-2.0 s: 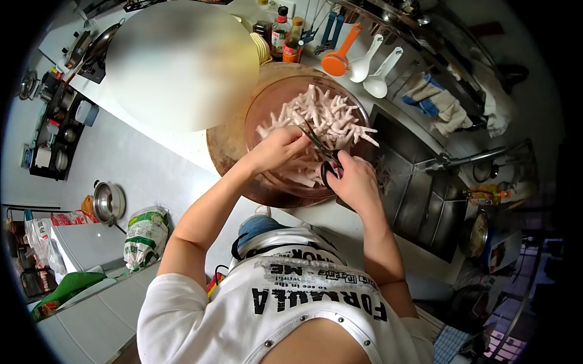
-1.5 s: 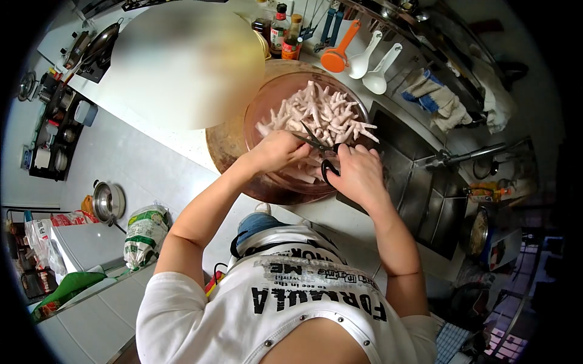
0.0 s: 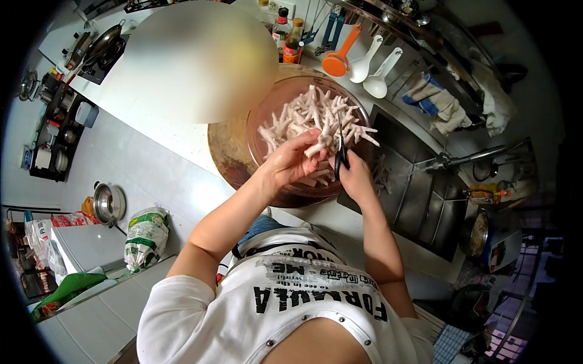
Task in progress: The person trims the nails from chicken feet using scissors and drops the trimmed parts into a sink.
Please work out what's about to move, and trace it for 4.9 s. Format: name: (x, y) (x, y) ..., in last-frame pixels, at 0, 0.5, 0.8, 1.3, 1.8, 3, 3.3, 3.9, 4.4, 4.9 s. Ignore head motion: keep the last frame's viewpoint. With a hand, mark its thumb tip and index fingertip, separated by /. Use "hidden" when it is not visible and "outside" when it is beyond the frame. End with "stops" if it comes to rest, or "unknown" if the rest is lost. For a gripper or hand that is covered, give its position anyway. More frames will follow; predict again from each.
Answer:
black-handled kitchen scissors: (342, 147) (340, 144) (357, 135) (347, 159) (343, 163) (351, 155) (338, 152) (334, 157) (348, 148) (352, 137)
left hand: (316, 135)/(324, 132) (325, 144)/(322, 118) (328, 151)/(331, 134) (326, 138)/(325, 137) (328, 147)/(327, 145) (324, 137)/(329, 137) (326, 142)/(323, 141) (324, 146)/(321, 143) (329, 154)/(325, 118) (327, 142)/(330, 141)
right hand: (332, 158)/(338, 160) (323, 152)/(329, 147) (339, 147)/(342, 143) (338, 169)/(356, 169) (342, 177)/(355, 175) (343, 171)/(359, 175) (336, 170)/(351, 167) (337, 174)/(349, 174) (335, 156)/(339, 159) (338, 143)/(336, 148)

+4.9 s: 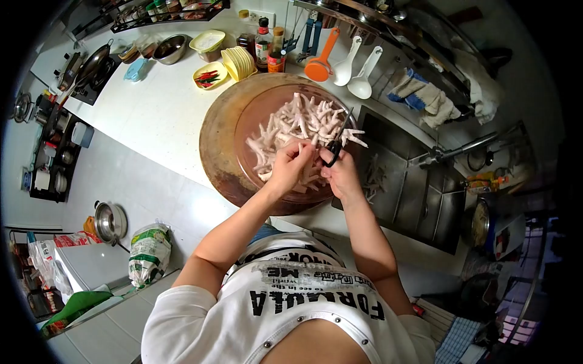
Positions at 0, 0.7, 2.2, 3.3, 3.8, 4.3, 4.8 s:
black-handled kitchen scissors: (337, 141) (319, 160) (312, 162) (321, 167) (347, 196) (428, 198) (427, 142)
raw chicken foot: (310, 146) (304, 153) (304, 149) (307, 145) (308, 124) (386, 176) hidden
left hand: (312, 149)/(316, 147) (306, 156)/(306, 144) (303, 154)/(302, 151) (303, 149)/(298, 147) (311, 125)/(309, 122) (378, 182)/(385, 167) (370, 208)/(372, 201)
right hand: (323, 149)/(322, 153) (311, 176)/(330, 176) (304, 177)/(319, 182) (316, 177)/(315, 186) (361, 196)/(341, 217) (417, 202)/(416, 203) (430, 150)/(433, 142)

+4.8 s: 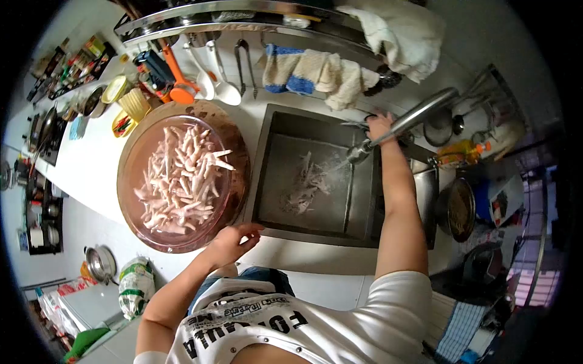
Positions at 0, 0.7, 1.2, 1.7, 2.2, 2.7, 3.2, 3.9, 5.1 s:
black-handled kitchen scissors: (363, 124) (332, 191) (192, 209) (161, 206) (163, 210) (159, 213) (165, 211) (172, 214) (158, 208)
raw chicken foot: hidden hidden (145, 189) (147, 195) (147, 188) (145, 195) (148, 191) (163, 192) (150, 198)
left hand: (256, 241)/(261, 230) (135, 202)/(139, 195) (145, 198)/(149, 184) (138, 192)/(148, 189) (143, 190)/(147, 193) (143, 199)/(148, 197) (148, 200)/(150, 200) (160, 197)/(162, 196) (156, 200)/(158, 191)
right hand: (369, 133)/(372, 122) (324, 197)/(326, 196) (185, 221)/(189, 218) (155, 222)/(173, 217) (152, 219)/(173, 217) (152, 227)/(171, 222) (158, 225)/(178, 221) (168, 226)/(183, 225) (151, 224)/(174, 222)

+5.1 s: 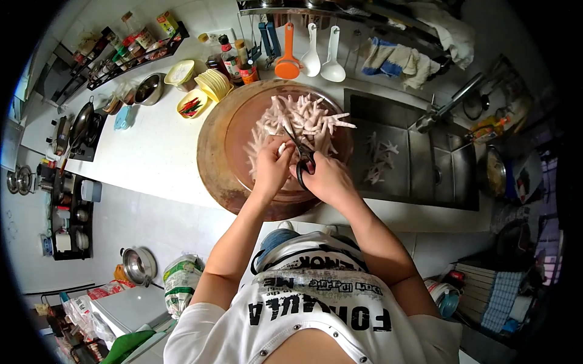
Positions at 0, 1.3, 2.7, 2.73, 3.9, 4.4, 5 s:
black-handled kitchen scissors: (302, 153) (309, 167) (298, 159) (298, 159) (300, 156) (308, 148) (303, 168)
raw chicken foot: (283, 148) (281, 148) (280, 146) (281, 147) (275, 162) (275, 154) (273, 153)
left hand: (293, 149)/(292, 142) (287, 147)/(284, 142) (288, 149)/(282, 148) (289, 150)/(283, 149) (268, 141)/(275, 139) (280, 148)/(285, 150) (286, 155)/(285, 156)
right hand: (295, 168)/(315, 168) (302, 177)/(311, 179) (292, 172)/(315, 171) (293, 173)/(316, 171) (286, 166)/(290, 162) (299, 162)/(310, 162) (296, 185)/(318, 181)

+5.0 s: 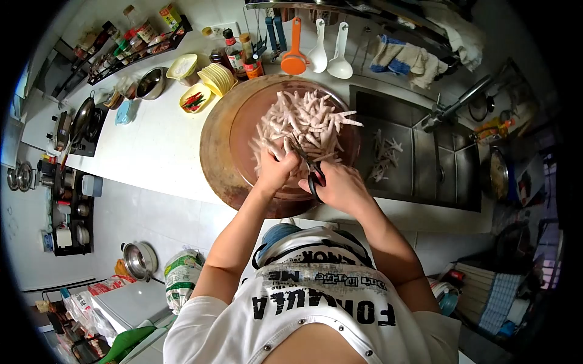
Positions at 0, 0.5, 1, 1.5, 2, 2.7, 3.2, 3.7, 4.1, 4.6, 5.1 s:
black-handled kitchen scissors: (311, 167) (315, 172) (413, 153) (417, 159) (344, 165) (316, 155) (315, 161) (324, 158) (315, 155) (316, 160) (319, 160)
raw chicken foot: (280, 151) (284, 149) (380, 148) hidden hidden hidden hidden hidden hidden hidden hidden
raw chicken foot: hidden hidden hidden hidden (309, 137) (300, 141) (298, 146) (282, 142) (289, 145) (296, 148) (294, 143)
left hand: (293, 153)/(292, 154) (294, 150)/(292, 151) (378, 168)/(368, 142) (316, 173)/(322, 159) (316, 146)/(314, 133) (303, 151)/(300, 148) (300, 157)/(299, 151) (293, 140)/(292, 144) (297, 147)/(299, 140) (297, 153)/(298, 141) (297, 148)/(295, 141)
right hand: (303, 184)/(326, 180) (313, 184)/(325, 184) (407, 149)/(395, 162) (412, 161)/(402, 172) (335, 169)/(340, 177) (311, 171)/(331, 169) (316, 175)/(332, 177) (314, 168)/(329, 173) (309, 168)/(329, 170) (313, 172)/(331, 175) (311, 170)/(327, 175)

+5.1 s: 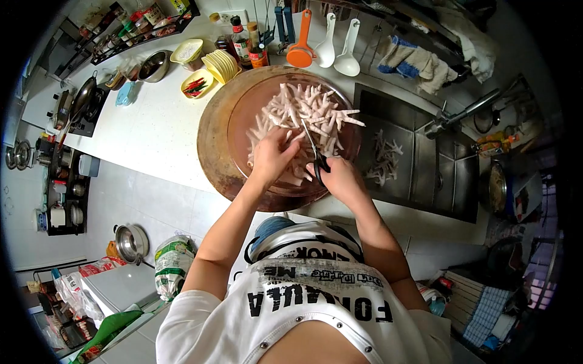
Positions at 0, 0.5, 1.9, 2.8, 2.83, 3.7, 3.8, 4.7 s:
black-handled kitchen scissors: (317, 157) (311, 154) (319, 153) (321, 151) (321, 151) (314, 161) (313, 162) (330, 136)
left hand: (295, 142)/(294, 135) (296, 146)/(292, 146) (286, 126)/(295, 130) (302, 134)/(304, 139) (301, 135)/(303, 139) (299, 142)/(298, 143) (299, 140)/(298, 142) (309, 144)/(315, 148)
right hand: (308, 167)/(324, 173) (308, 170)/(327, 165) (309, 164)/(324, 170) (312, 164)/(331, 166) (312, 164)/(330, 167) (307, 170)/(323, 177) (307, 169)/(321, 175) (313, 144)/(315, 141)

